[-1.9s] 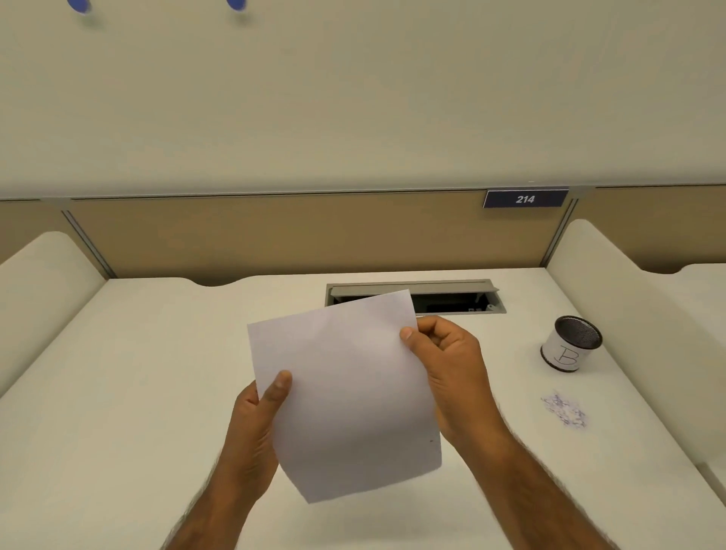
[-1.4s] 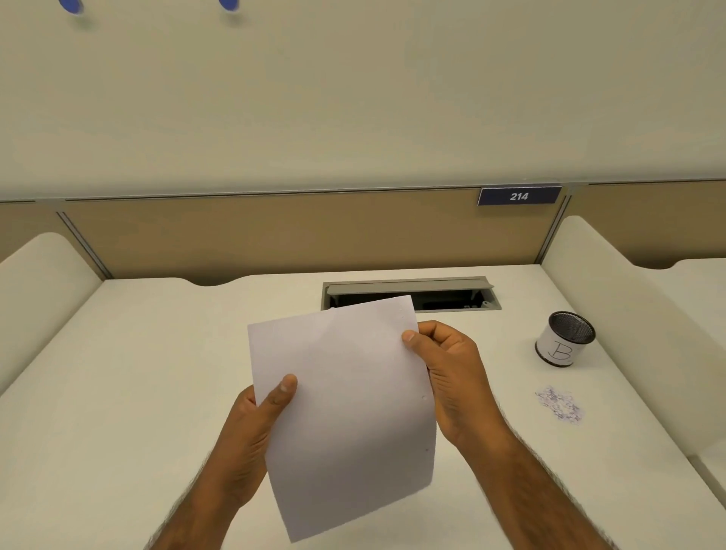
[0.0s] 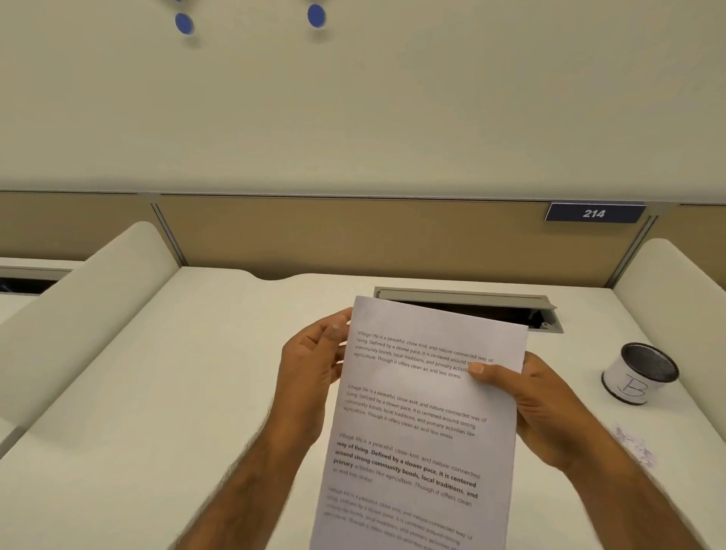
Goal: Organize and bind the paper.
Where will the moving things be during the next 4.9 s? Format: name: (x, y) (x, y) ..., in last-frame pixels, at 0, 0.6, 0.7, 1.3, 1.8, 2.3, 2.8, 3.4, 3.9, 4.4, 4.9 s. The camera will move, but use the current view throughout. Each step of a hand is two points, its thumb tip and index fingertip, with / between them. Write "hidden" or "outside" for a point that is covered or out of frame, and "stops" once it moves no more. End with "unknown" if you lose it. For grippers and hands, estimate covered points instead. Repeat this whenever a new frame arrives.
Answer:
stack of printed white paper: (422, 437) (415, 469) (413, 478) (408, 475) (414, 470) stops
small silver and yellow stapler: hidden (443, 339) (443, 339) (443, 339) (443, 339) (444, 338) (441, 338) (411, 378) (390, 387) (378, 386) (379, 377)
left hand: (342, 321)/(356, 315) (360, 372)/(366, 380) (363, 382)/(368, 391) (376, 386)/(375, 389) (392, 438)/(374, 400) stops
right hand: (473, 369)/(457, 349) (447, 395)/(440, 389) (440, 404)/(436, 399) (445, 418)/(454, 421) (457, 410)/(465, 416) (451, 350)/(462, 342) (453, 341)/(456, 341) (408, 367)/(409, 364) (391, 389)/(388, 385) (382, 387)/(373, 379) (377, 386)/(373, 383)

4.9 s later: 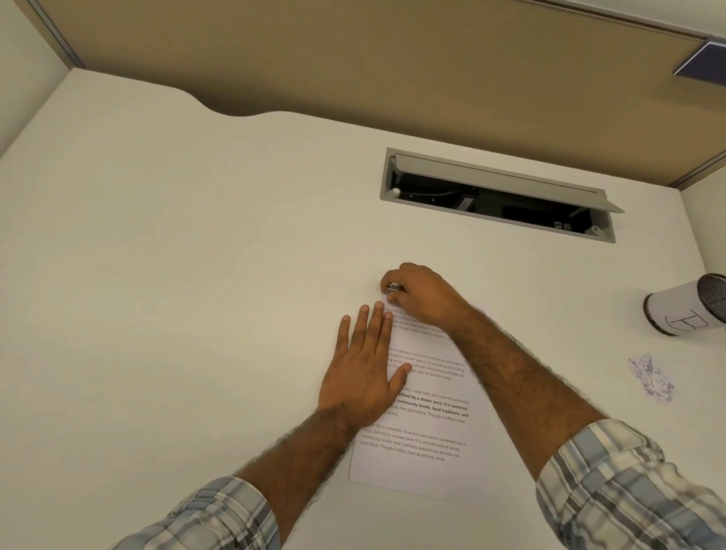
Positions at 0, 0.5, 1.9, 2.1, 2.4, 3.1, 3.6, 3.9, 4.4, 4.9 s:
small silver and yellow stapler: (396, 287) (397, 284) (398, 293) (427, 271) (464, 249) stops
right hand: (389, 295)/(383, 289) (391, 294)/(386, 290) (394, 296)/(388, 283) (422, 276)/(421, 261) (473, 232)/(484, 232) (483, 246)/(483, 253) (390, 298)/(390, 298) (390, 291)/(393, 294) (383, 297)/(389, 289) (426, 313)/(428, 318)

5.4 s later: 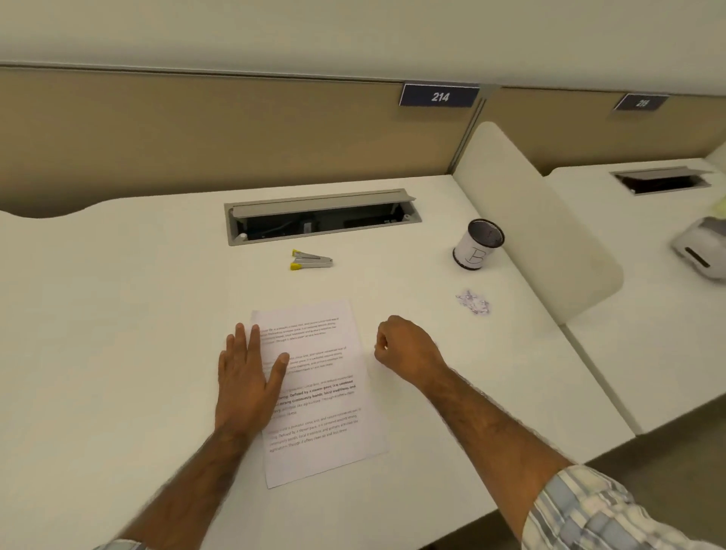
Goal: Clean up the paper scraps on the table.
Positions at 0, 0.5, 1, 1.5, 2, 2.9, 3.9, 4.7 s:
stack of printed white paper: (314, 388) (314, 388) (314, 388) (314, 388) (314, 388) (314, 388) (314, 388) (309, 348)
left hand: (281, 356)/(254, 327) (447, 311)/(418, 276) (468, 310)/(444, 280) (464, 311)/(443, 280) (464, 309)/(443, 279) (381, 316)/(350, 288) (294, 386)/(263, 354) (250, 336)/(258, 330)
right hand: (384, 344)/(385, 350) (469, 320)/(471, 326) (519, 269)/(520, 272) (502, 217)/(499, 221) (495, 216)/(490, 220) (414, 315)/(407, 310) (332, 322)/(337, 305) (347, 341)/(339, 325)

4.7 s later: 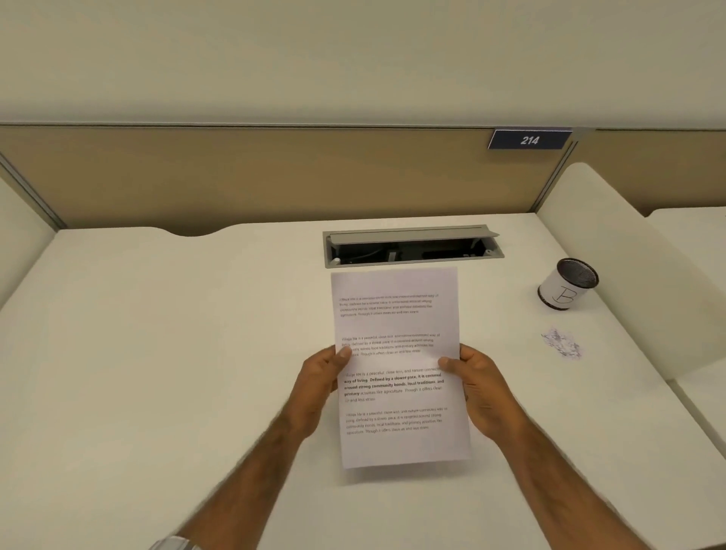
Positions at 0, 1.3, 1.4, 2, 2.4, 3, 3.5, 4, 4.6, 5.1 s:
stack of printed white paper: (399, 365) (412, 331) (413, 327) (401, 333) (382, 294) (405, 308) (400, 320) (396, 338) (392, 345) (396, 354)
left hand: (354, 346)/(357, 343) (381, 302)/(395, 298) (381, 301)/(395, 296) (358, 284)/(374, 284) (310, 261)/(322, 248) (281, 270)/(300, 260) (334, 310)/(342, 304) (343, 340)/(346, 334) (342, 347)/(339, 337) (335, 342)/(342, 339)
right hand: (437, 363)/(430, 347) (440, 321)/(441, 307) (443, 317)/(444, 303) (439, 333)/(436, 318) (465, 355)/(454, 338) (472, 333)/(472, 311) (457, 330)/(458, 315) (453, 348)/(449, 333) (444, 355)/(447, 337) (455, 343)/(452, 334)

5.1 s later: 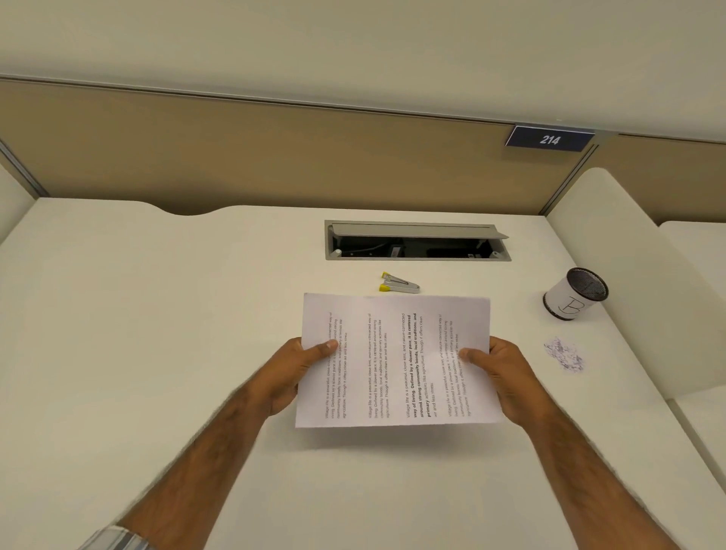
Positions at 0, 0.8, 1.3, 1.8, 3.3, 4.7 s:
stack of printed white paper: (397, 359) (353, 334) (360, 316) (368, 295) (404, 320) (315, 323)
small silver and yellow stapler: (398, 285) hidden hidden (388, 366) (367, 469) (410, 367)
left hand: (335, 344)/(341, 341) (292, 327)/(302, 324) unknown
right hand: (462, 353)/(458, 342) (427, 298)/(430, 317) unknown

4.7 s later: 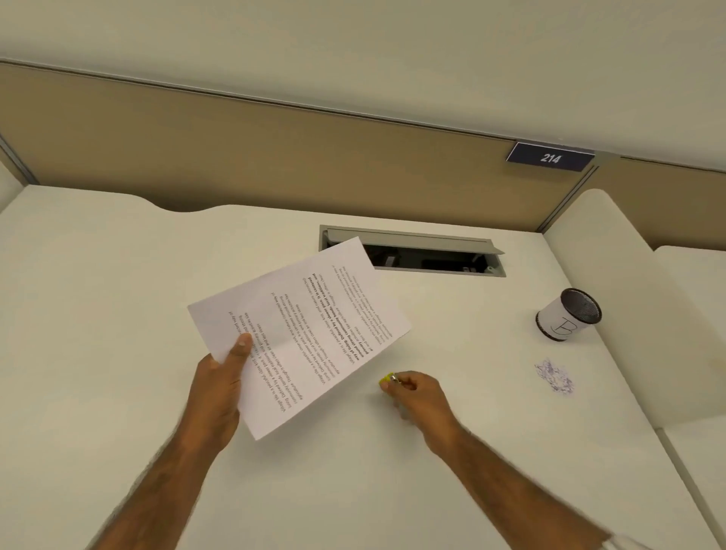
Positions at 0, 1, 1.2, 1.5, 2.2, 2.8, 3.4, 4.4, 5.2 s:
stack of printed white paper: (301, 332) (314, 368) (324, 386) (359, 393) (420, 425) (485, 447) (426, 457) (431, 373) (410, 417)
small silver and yellow stapler: (396, 383) (384, 279) (394, 285) (394, 285) hidden hidden hidden hidden hidden
left hand: (249, 336)/(256, 326) (271, 340)/(279, 353) (287, 341)/(296, 357) (275, 325)/(272, 332) (333, 301)/(337, 311) (383, 330)/(384, 345) (309, 316)/(324, 319) (423, 321)/(422, 317) (324, 380)/(345, 356)
right hand: (384, 377)/(389, 380) (363, 278)/(363, 276) (353, 341)/(352, 336) (393, 362)/(385, 362) (476, 428)/(463, 411) (527, 440)/(518, 426) (485, 450)/(470, 435) (463, 413)/(471, 363) (530, 365)/(512, 380)

